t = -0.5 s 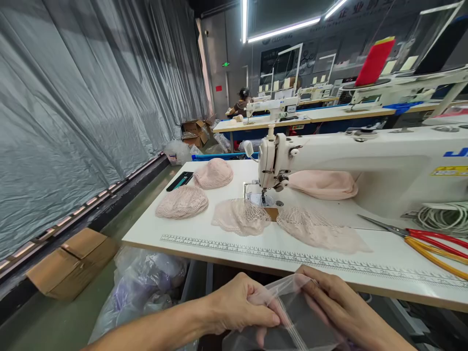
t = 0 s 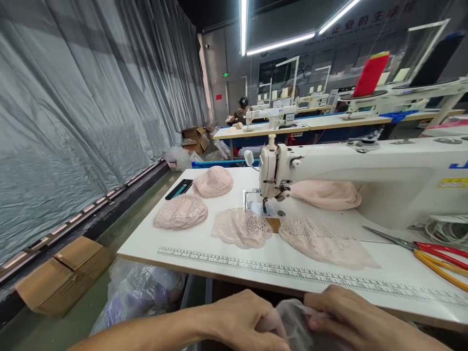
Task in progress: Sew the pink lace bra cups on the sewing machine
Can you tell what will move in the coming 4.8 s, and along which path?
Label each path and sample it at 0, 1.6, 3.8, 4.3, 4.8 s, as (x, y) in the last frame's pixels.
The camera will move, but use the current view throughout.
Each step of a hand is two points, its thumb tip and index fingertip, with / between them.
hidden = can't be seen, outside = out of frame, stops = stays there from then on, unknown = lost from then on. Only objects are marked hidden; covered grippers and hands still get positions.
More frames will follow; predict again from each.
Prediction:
sheer pale mesh fabric: (294, 327) (336, 338) (318, 215) (326, 219) outside
left hand: (287, 347)/(286, 350) outside unknown
right hand: (316, 324)/(341, 350) (326, 296)/(327, 318) (322, 193)/(317, 200) (323, 190)/(325, 189) outside

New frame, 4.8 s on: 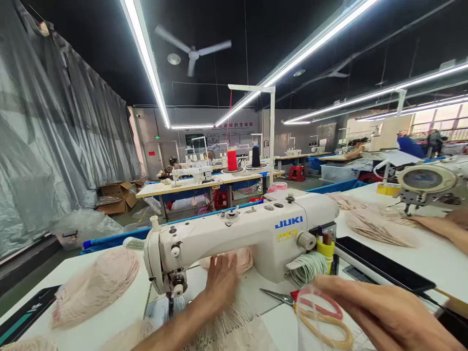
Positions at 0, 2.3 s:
sheer pale mesh fabric: (322, 322) outside
left hand: (239, 274)/(240, 256) outside/(211, 349)
right hand: (325, 296)/(308, 290) (241, 318)/(250, 344)

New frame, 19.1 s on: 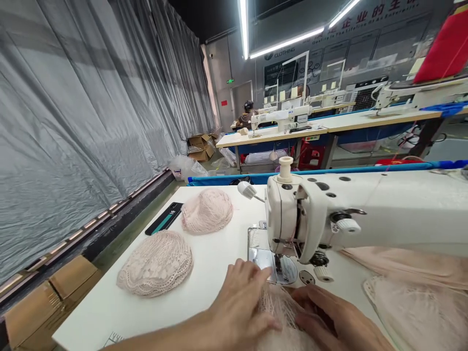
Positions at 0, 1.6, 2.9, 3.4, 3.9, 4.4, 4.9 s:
pink lace bra cup piece: (278, 320) (276, 298) (272, 274) (272, 273) (268, 266) (263, 253) (260, 250)
left hand: (281, 328)/(273, 278) (263, 268)/(265, 275) (279, 292)/(275, 309) (281, 294)/(280, 303) (282, 288)/(280, 289) (279, 279)/(274, 275) (276, 283)/(277, 287)
right hand: (302, 305)/(294, 306) (290, 300)/(283, 275) unknown

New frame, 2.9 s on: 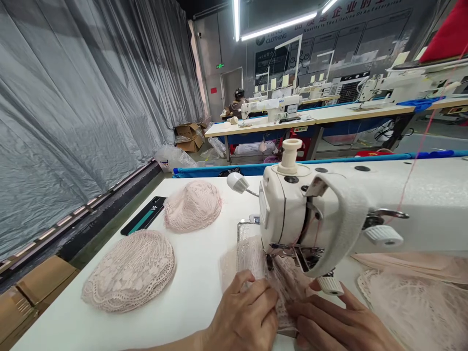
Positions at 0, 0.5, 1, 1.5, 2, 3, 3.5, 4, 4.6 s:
pink lace bra cup piece: (265, 278) (265, 277) (261, 269) (254, 254) (251, 251) (252, 254) (249, 250) (242, 236) (249, 327)
left hand: (273, 300)/(268, 318) (275, 303)/(273, 311) (276, 295)/(274, 295) (272, 282)/(266, 277) (269, 288)/(269, 291) (271, 296)/(273, 291) (270, 293)/(271, 288) (257, 263)/(254, 263) outside/(248, 324)

